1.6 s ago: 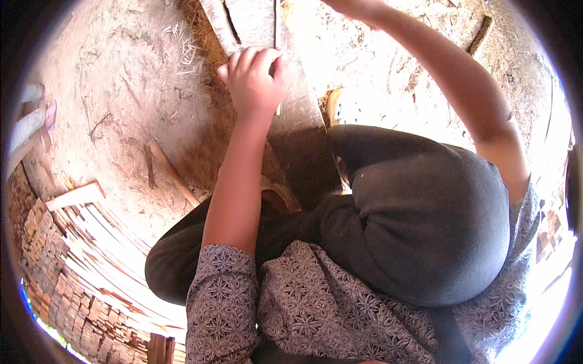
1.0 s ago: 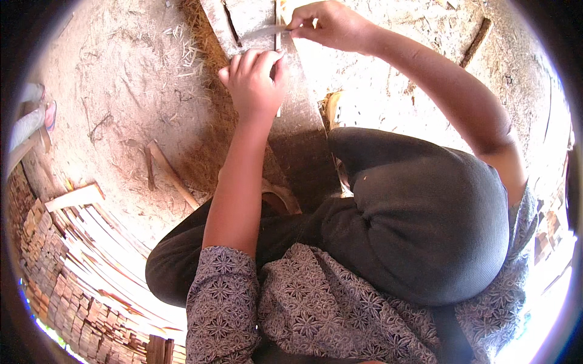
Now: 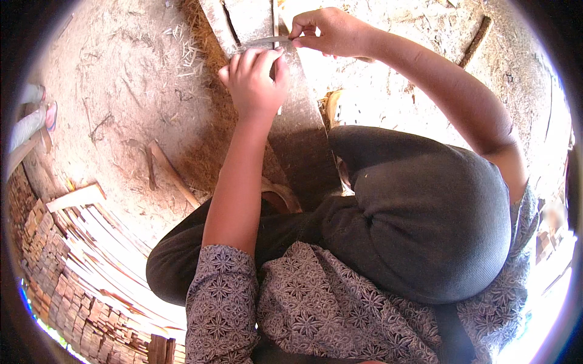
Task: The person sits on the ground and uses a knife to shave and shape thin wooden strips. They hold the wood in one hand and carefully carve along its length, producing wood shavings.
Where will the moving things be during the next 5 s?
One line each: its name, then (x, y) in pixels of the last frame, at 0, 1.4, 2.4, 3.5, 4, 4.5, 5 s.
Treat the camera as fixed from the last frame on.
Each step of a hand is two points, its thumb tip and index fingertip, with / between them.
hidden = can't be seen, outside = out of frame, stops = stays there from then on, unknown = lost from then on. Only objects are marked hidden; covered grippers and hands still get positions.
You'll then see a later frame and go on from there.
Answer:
curved knife: (275, 39) (284, 15) hidden hidden (280, 24) (337, 26) outside
thin pale wooden strip: (276, 45) (282, 40) (280, 42) (277, 44) (280, 43) (281, 51) (234, 22)
left hand: (279, 59)/(279, 53) (284, 62)/(284, 51) (283, 61)/(284, 55) (280, 62)/(281, 58) (283, 63)/(284, 59) (290, 77)/(269, 68) (241, 87)/(240, 92)
right hand: (297, 43)/(299, 41) (304, 16)/(300, 13) (303, 9)/(291, 7) (290, 3)/(283, 3) (300, 10)/(291, 9) (325, 35)/(318, 13) (342, 11)/outside

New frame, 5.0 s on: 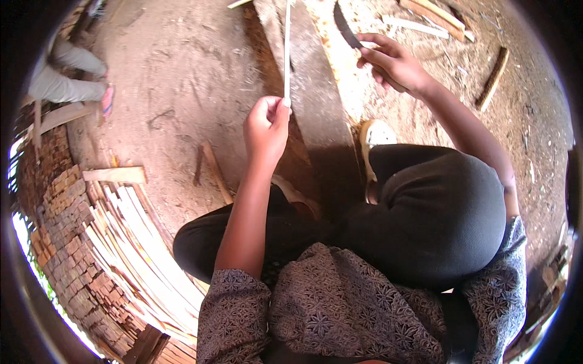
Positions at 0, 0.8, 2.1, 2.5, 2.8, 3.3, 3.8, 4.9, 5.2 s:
curved knife: (351, 36) (214, 48) (201, 135) (205, 168) (197, 167) (196, 170) (266, 52) (267, 68) (279, 70)
thin pale wooden strip: (287, 53) (133, 156) (204, 183) (203, 220) (201, 224) (200, 228) (205, 165) (204, 75) (230, 79)
left hand: (287, 102)/(286, 106) (216, 150)/(212, 133) (149, 159)/(166, 154) (104, 171)/(136, 128) (142, 197)/(142, 167) (147, 207)/(142, 177) (165, 192)/(166, 164) (235, 85)/(257, 79) (146, 102)/(169, 80)
right hand: (363, 51)/(357, 40) (243, 143)/(254, 77) (239, 170)/(249, 153) (243, 207)/(250, 188) (242, 214)/(247, 191) (244, 221)/(248, 198) (288, 119)/(297, 106) (280, 109)/(282, 101) (290, 109)/(294, 104)

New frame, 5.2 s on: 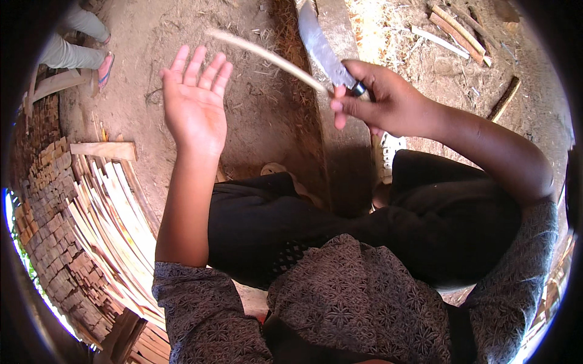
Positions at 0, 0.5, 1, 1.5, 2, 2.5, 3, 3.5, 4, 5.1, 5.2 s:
curved knife: (328, 60) (310, 80) (353, 75) (330, 80) (331, 77) (337, 81) (353, 84) (345, 74) (345, 73) (426, 59) (428, 58)
thin pale wooden strip: (271, 57) (313, 61) (283, 78) (289, 95) (291, 96) (309, 104) (336, 111) (338, 106) (337, 104) (279, 41) (294, 14)
left hand: (164, 67)/(192, 47) (308, 109)/(308, 101) (268, 87)/(266, 81) (275, 109)/(277, 99) (276, 112)/(279, 102) (303, 127)/(313, 110) (329, 134)/(339, 122) (333, 134)/(341, 120) (330, 135)/(340, 121) (247, 50)/(249, 42) (253, 29)/(252, 25)
right hand: (334, 103)/(336, 98) (311, 111)/(319, 111) (379, 92)/(357, 71) (354, 91)/(339, 79) (351, 85)/(337, 75) (357, 88)/(346, 80) (384, 96)/(371, 85) (372, 87)/(359, 77) (371, 88)/(360, 75) (441, 75)/(435, 64) (440, 77)/(435, 66)

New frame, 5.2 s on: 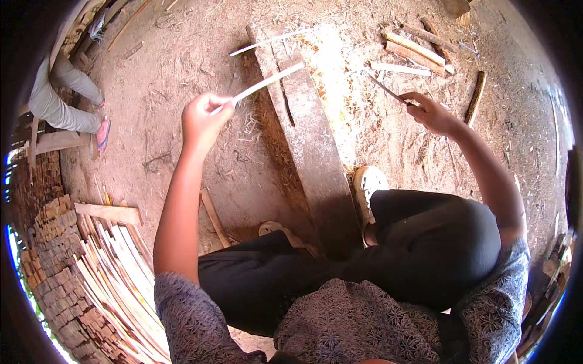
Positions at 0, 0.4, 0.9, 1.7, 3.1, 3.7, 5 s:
curved knife: (392, 93) (395, 100) (398, 96) (400, 95) (446, 57) (424, 51) (416, 108)
thin pale wooden strip: (262, 84) (276, 26) (276, 39) stops
wide wooden slat with brown edge: (416, 48) (416, 48) (416, 48) (416, 48) (421, 49) (420, 48) (300, 139)
left hand: (230, 105)/(229, 100) (245, 43)/(247, 37) (241, 46)/(245, 42) (246, 59)/(245, 49) (253, 37)/(254, 23) (243, 62)/(244, 46) (291, 143)/(288, 128)
right hand: (406, 108)/(400, 98) (408, 117)/(402, 110) (409, 109)/(404, 103) (411, 108)/(407, 102) (446, 73)/(449, 67) (422, 72)/(434, 71) (452, 144)/(435, 111)

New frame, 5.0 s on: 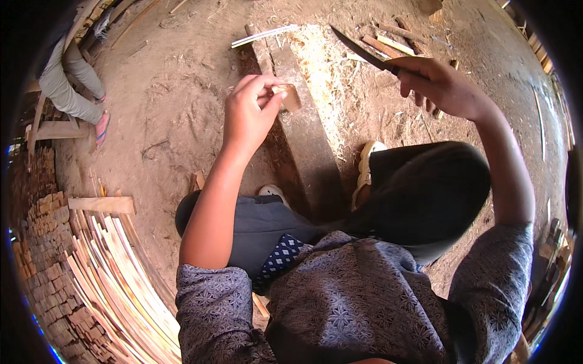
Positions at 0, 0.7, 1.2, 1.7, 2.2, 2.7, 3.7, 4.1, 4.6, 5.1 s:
curved knife: (372, 57) (349, 106) (350, 118) (349, 118) (348, 115) (348, 114) (349, 115) (349, 116) (349, 114) (348, 111)
wide wooden slat with brown edge: (288, 96) (291, 116) (295, 124) stops
left hand: (281, 93)/(279, 82) (259, 105)/(256, 100) (267, 126)/(259, 119) (270, 129)/(264, 121) (270, 129)/(264, 121) (266, 129)/(261, 122) (265, 135)/(267, 126) (266, 137)/(266, 130) stops
right hand: (403, 76)/(389, 61) (372, 111)/(358, 104) (368, 116)/(360, 115) (367, 115)/(361, 115) (366, 113)/(361, 110) (368, 104)/(360, 105) (368, 109)/(364, 109) (370, 108)/(363, 108) (371, 106)/(364, 106) (365, 103)/(361, 105)

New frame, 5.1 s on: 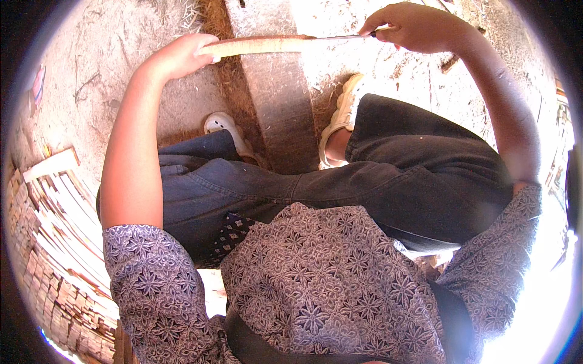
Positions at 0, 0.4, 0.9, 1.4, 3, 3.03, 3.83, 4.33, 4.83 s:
curved knife: (344, 36) (343, 37) (340, 42) (331, 49) (312, 39) (310, 39) (301, 43) (293, 40) (285, 40)
wide wooden slat with brown edge: (254, 45) (255, 45) (257, 46) (257, 47) (260, 41) (262, 43) (268, 44) (252, 45) (256, 46)
left hand: (214, 58)/(215, 49) (216, 59)/(214, 51) (213, 58)/(218, 43) (211, 50)/(212, 39) (221, 49)/(211, 42) (223, 51)/(215, 43) (229, 50)/(213, 43) (219, 51)/(211, 46) (227, 52)/(219, 45)
right hand: (377, 34)/(367, 33) (373, 35)/(365, 32) (369, 44)/(358, 38) (358, 51)/(349, 46) (341, 46)/(330, 37) (340, 46)/(329, 37) (331, 43)/(328, 44) (328, 40)/(324, 34) (313, 44)/(314, 37)

